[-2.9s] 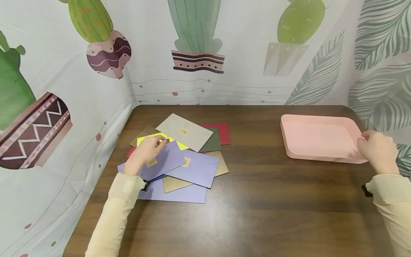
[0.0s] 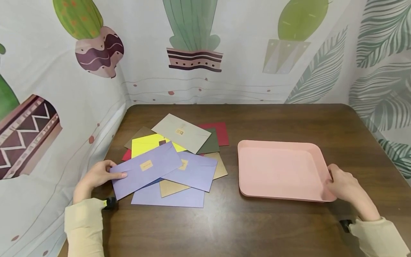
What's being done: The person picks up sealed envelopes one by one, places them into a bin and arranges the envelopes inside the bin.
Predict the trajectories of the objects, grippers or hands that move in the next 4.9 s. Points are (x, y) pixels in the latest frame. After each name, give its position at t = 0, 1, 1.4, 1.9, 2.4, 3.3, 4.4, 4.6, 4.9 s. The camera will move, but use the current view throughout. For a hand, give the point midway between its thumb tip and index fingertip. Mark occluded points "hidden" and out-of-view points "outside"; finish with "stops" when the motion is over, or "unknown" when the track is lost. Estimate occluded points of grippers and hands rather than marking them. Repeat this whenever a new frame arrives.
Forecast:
lavender envelope: (146, 166) (152, 162) (155, 161) (168, 159) (184, 161) (209, 165) (226, 169) (227, 168) (231, 167)

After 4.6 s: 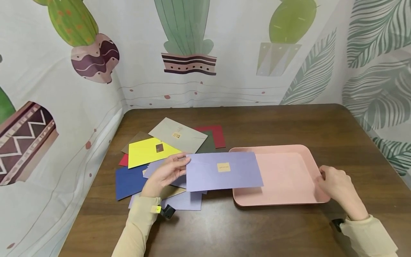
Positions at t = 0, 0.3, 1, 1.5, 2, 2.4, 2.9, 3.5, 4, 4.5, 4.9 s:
lavender envelope: (223, 170) (227, 169) (236, 170) (244, 171) (254, 173) (256, 172) (262, 170) (266, 173) (270, 176) stops
left hand: (187, 158) (190, 157) (199, 157) (208, 158) (217, 160) (221, 159) (227, 156) (229, 158) (229, 157) (209, 154) (183, 148)

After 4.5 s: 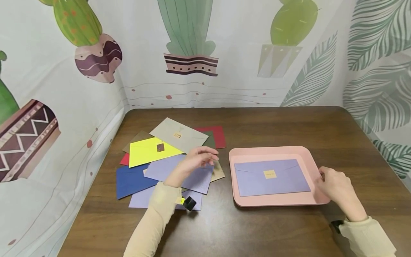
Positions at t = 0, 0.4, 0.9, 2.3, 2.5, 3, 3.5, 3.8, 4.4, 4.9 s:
light gray envelope: (179, 136) (179, 136) (179, 136) (186, 153) (186, 154) (187, 154) (186, 157) (185, 158) stops
left hand: (210, 154) (184, 148) (176, 147) (184, 157) (177, 148) (164, 148) (164, 146) (160, 148) (160, 151) (157, 151)

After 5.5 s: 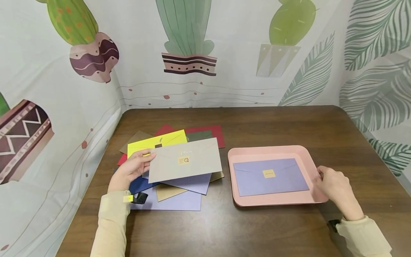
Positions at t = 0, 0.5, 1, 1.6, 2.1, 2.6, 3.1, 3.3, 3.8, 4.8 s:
light gray envelope: (184, 160) (186, 162) (192, 166) (197, 166) (202, 169) (209, 170) (215, 171) (217, 171) (221, 171) (232, 172)
left hand: (153, 154) (155, 155) (160, 156) (165, 157) (169, 158) (176, 160) (181, 160) (183, 160) (187, 159) (198, 160)

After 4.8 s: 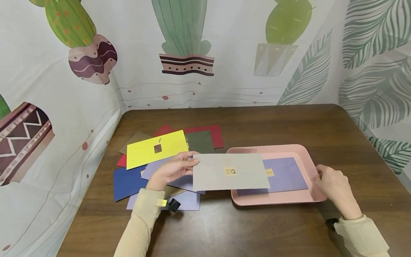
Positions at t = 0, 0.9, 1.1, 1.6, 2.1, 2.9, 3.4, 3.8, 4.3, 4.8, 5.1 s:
light gray envelope: (231, 171) (239, 172) (241, 172) (244, 171) (248, 173) (257, 175) (264, 173) (268, 174) (271, 177) stops
left hand: (196, 160) (205, 161) (207, 161) (210, 161) (215, 162) (224, 161) (229, 158) (228, 159) (221, 159) (184, 153) (164, 148)

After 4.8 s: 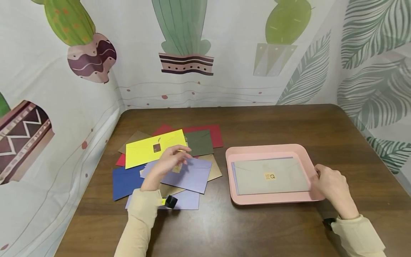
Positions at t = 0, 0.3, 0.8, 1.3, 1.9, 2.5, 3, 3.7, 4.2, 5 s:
yellow envelope: (157, 148) (157, 148) (158, 150) (166, 159) (170, 166) (170, 167) (170, 167) (169, 169) (171, 167) (182, 166)
left hand: (184, 152) (163, 148) (168, 157) (174, 167) (166, 161) (141, 162) (143, 165) (138, 162) (138, 160) (149, 159)

